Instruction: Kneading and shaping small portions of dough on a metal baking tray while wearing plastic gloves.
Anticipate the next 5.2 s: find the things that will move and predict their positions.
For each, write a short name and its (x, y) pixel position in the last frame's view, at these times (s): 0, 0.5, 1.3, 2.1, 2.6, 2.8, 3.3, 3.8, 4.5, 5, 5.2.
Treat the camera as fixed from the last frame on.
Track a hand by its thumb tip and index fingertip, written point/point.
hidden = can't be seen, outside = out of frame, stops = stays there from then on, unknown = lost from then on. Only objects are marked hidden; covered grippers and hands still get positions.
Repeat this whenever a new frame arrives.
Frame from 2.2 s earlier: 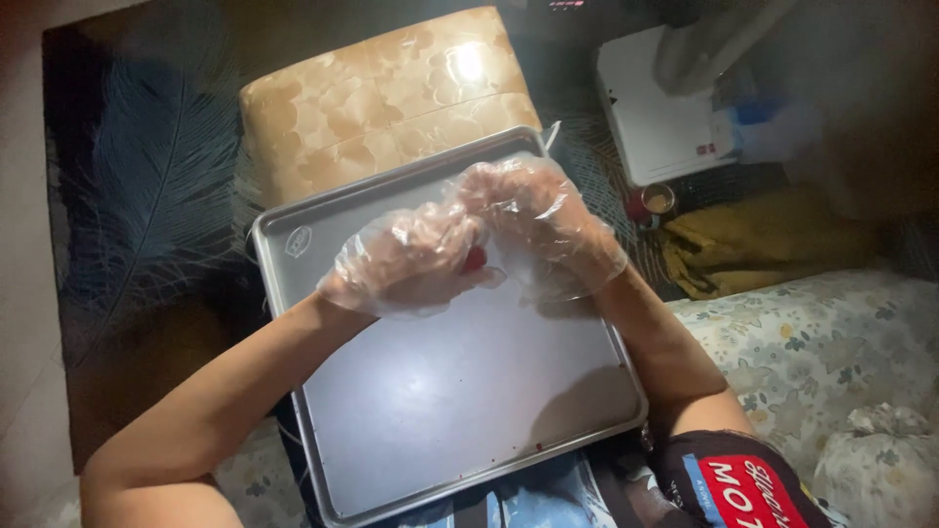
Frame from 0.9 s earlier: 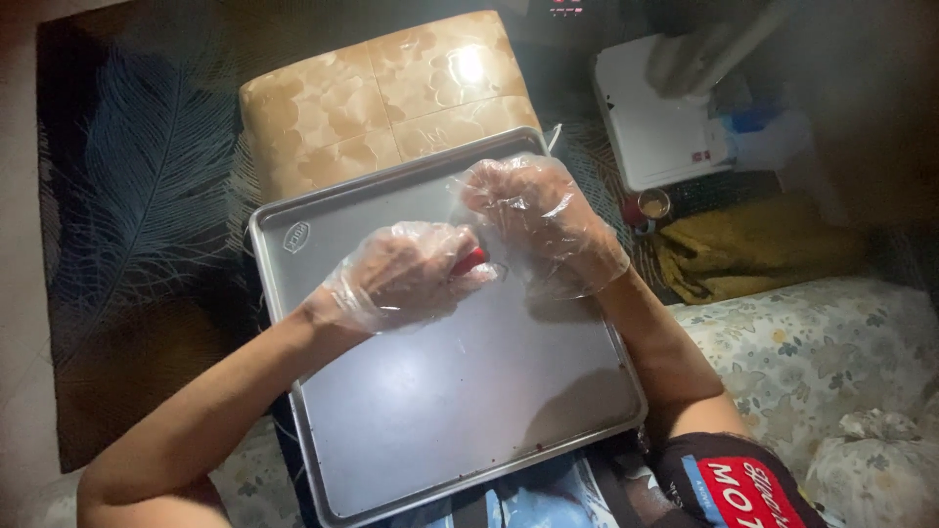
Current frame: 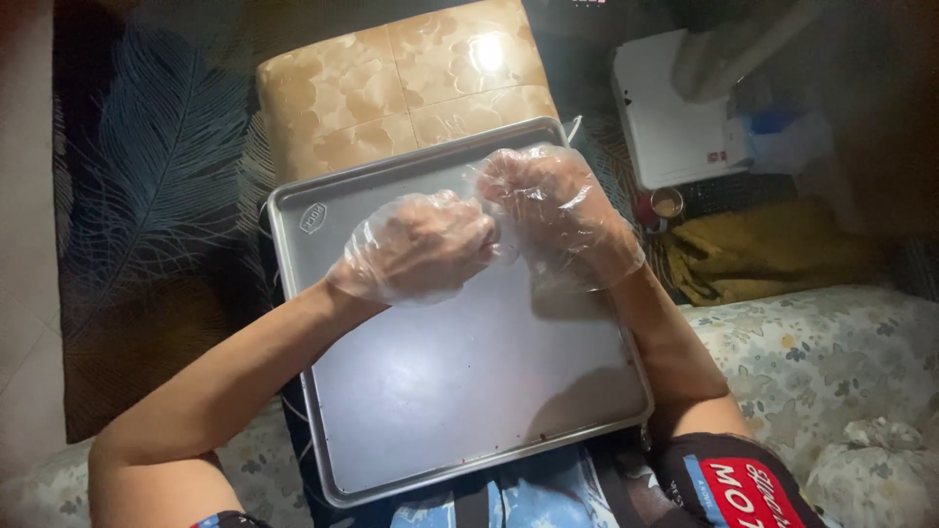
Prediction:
left hand: (465, 226)/(477, 223) (430, 155)/(410, 133) (351, 173)/(351, 153) (366, 175)/(345, 174) (369, 178)/(341, 176) (370, 178)/(335, 177) (378, 179)/(331, 183) (380, 187)/(341, 188) (478, 294)/(478, 241) (494, 266)/(471, 259) (500, 285)/(470, 278)
right hand: (480, 200)/(467, 147) (417, 299)/(361, 290) (394, 277)/(369, 252) (420, 278)/(402, 266) (436, 282)/(453, 275) (426, 274)/(448, 263) (392, 293)/(386, 266) (416, 281)/(408, 270) (498, 174)/(471, 164) (454, 173)/(446, 174) (455, 175)/(453, 179)

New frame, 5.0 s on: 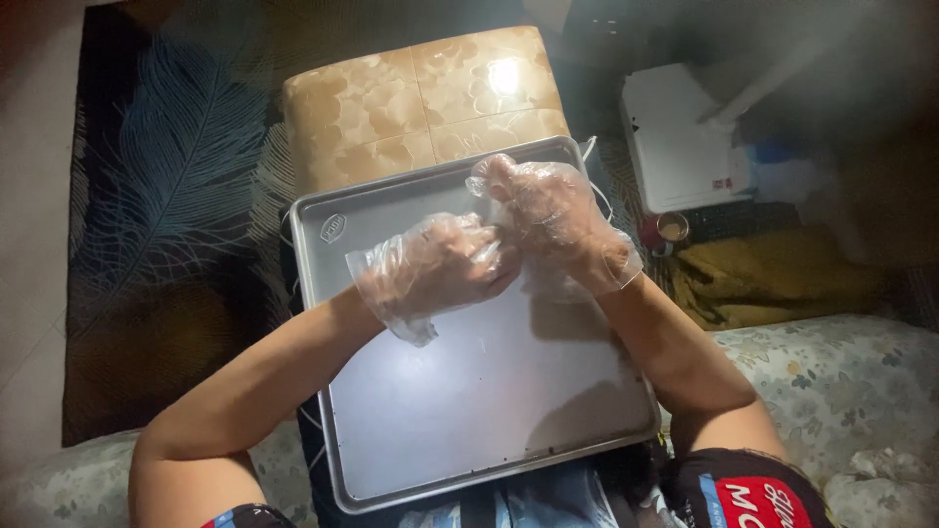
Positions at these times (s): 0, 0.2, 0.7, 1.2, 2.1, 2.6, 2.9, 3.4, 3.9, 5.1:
red dough ball: hidden hidden hidden hidden (507, 270) (490, 261) (479, 256) (475, 254) (470, 252) (455, 290)
left hand: (515, 275)/(493, 267) (522, 292)/(493, 285) (512, 307)/(501, 276) (520, 281)/(484, 282) (546, 303)/(518, 260) (523, 288)/(486, 274) (492, 291)/(498, 276) (519, 267)/(503, 248) (464, 307)/(493, 285) (435, 210)/(438, 197)
right hand: (477, 186)/(468, 186) (477, 187)/(474, 191) (495, 186)/(500, 192) (489, 187)/(503, 183) (490, 216)/(496, 186) (501, 202)/(486, 178) (498, 200)/(490, 182) (497, 203)/(498, 188) (480, 270)/(476, 242) (445, 338)/(434, 277)

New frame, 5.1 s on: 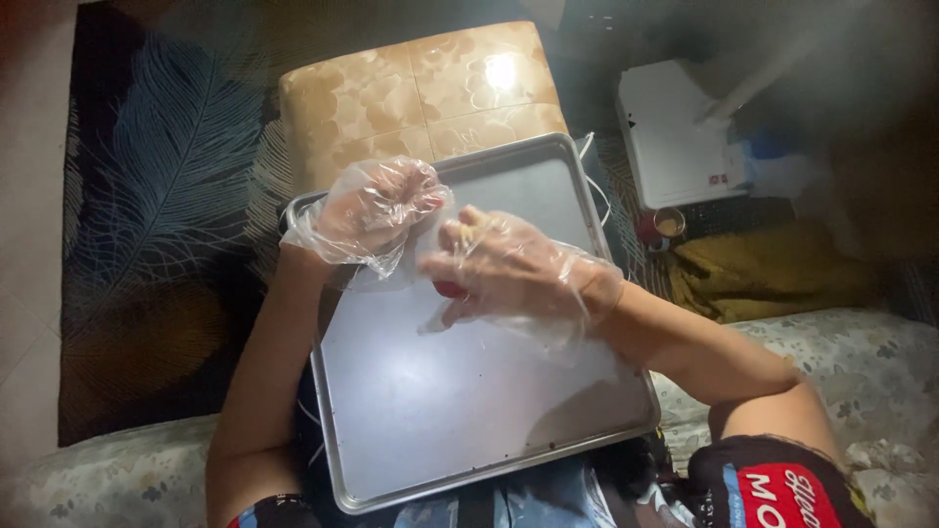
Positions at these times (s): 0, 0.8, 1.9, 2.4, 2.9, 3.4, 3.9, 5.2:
red dough ball: (452, 286) (485, 253) hidden (489, 258) (475, 270) (456, 287) hidden (487, 292)
left hand: (431, 206)/(435, 194) (416, 196)/(428, 186) (407, 198)/(420, 187) (385, 186)/(413, 192) (394, 203)/(412, 203) (421, 235)/(425, 206) (508, 295)/(484, 286) (512, 327)/(479, 292)
right hand: (442, 334)/(431, 274) (459, 268)/(465, 268) (442, 260)/(450, 272) (458, 269)/(477, 263) (455, 264)/(459, 256) (543, 257)/(486, 212) (570, 216)/(508, 183) (502, 197)/(506, 200)

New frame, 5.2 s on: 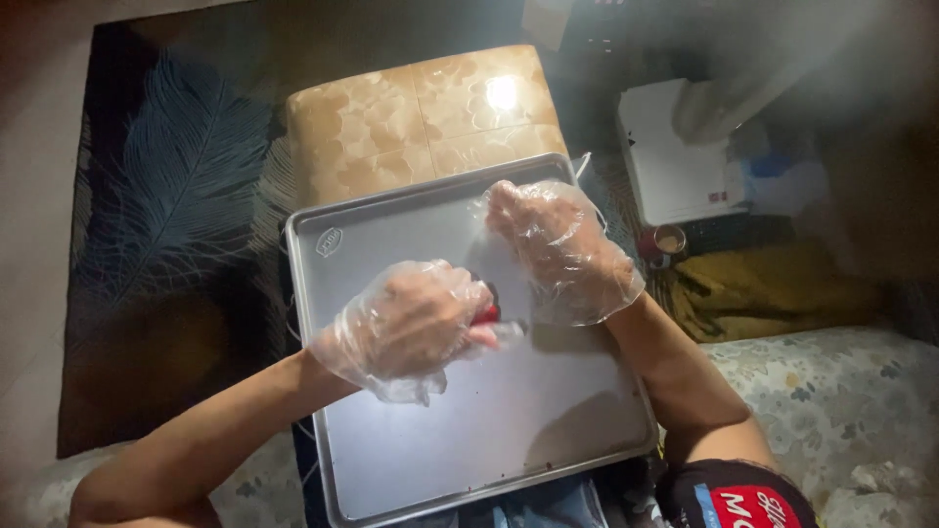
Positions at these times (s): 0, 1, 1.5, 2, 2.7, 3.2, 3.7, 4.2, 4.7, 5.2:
red dough ball: (484, 309) (488, 295) (489, 270) (477, 290) hidden hidden hidden hidden (482, 267) (486, 290)
left hand: (509, 345)/(476, 310) (515, 316)/(477, 297) (502, 294)/(482, 260) (494, 312)/(451, 300) (510, 260)/(471, 262) (458, 273)/(485, 274) (497, 283)/(481, 264) (495, 318)/(472, 294) (481, 286)/(488, 236) (495, 310)/(470, 288)

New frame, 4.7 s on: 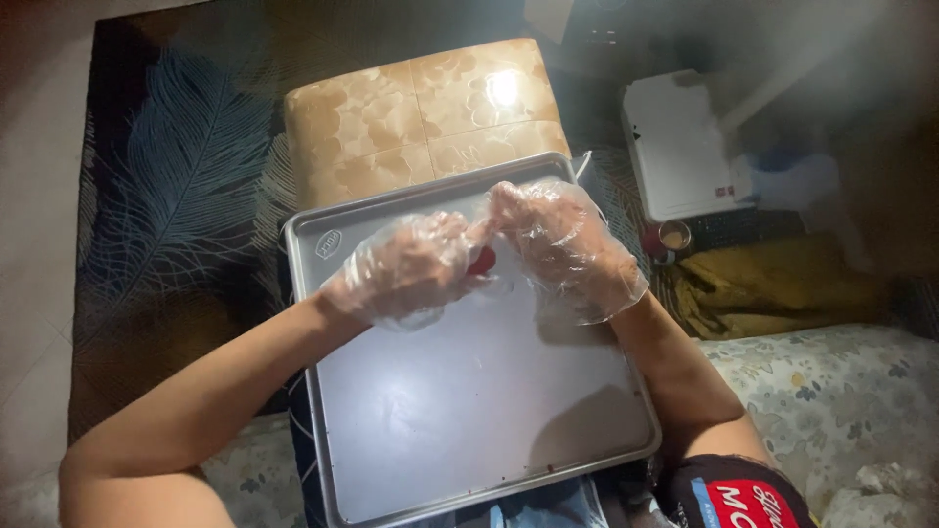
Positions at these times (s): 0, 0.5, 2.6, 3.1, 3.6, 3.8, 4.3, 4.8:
red dough ball: (481, 261) (484, 285) (462, 273) (476, 275) (490, 277) (478, 277) (461, 275) (465, 239)
left hand: (481, 280)/(488, 230) (494, 305)/(469, 282) (441, 284)/(459, 251) (408, 242)/(392, 245) (450, 239)/(455, 208) (454, 230)/(456, 199) (442, 242)/(441, 211) (434, 242)/(428, 211)
right hand: (512, 193)/(487, 213) (511, 192)/(488, 211) (506, 194)/(483, 206) (414, 330)/(401, 289) (457, 299)/(471, 280) (491, 275)/(477, 268) (455, 282)/(452, 264) (472, 281)/(459, 262)

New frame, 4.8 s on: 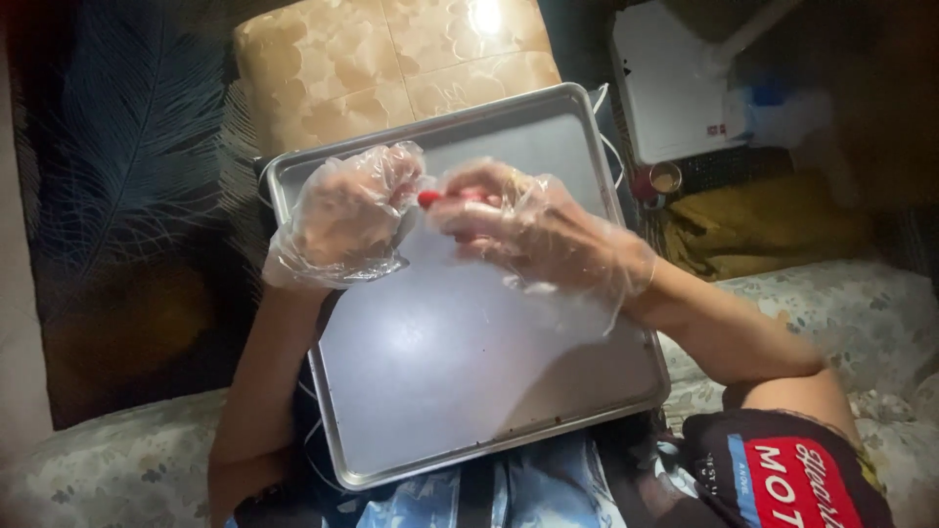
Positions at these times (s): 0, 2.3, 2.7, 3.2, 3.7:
red dough ball: (449, 199) (449, 243) hidden hidden hidden
left hand: (414, 202)/(405, 168) (352, 213)/(379, 188) (359, 192)/(394, 163) (355, 192)/(391, 164) (350, 192)/(386, 165)
right hand: (458, 246)/(444, 226) (447, 331)/(392, 250) (420, 277)/(417, 268) (446, 250)/(473, 234) (429, 296)/(426, 263)

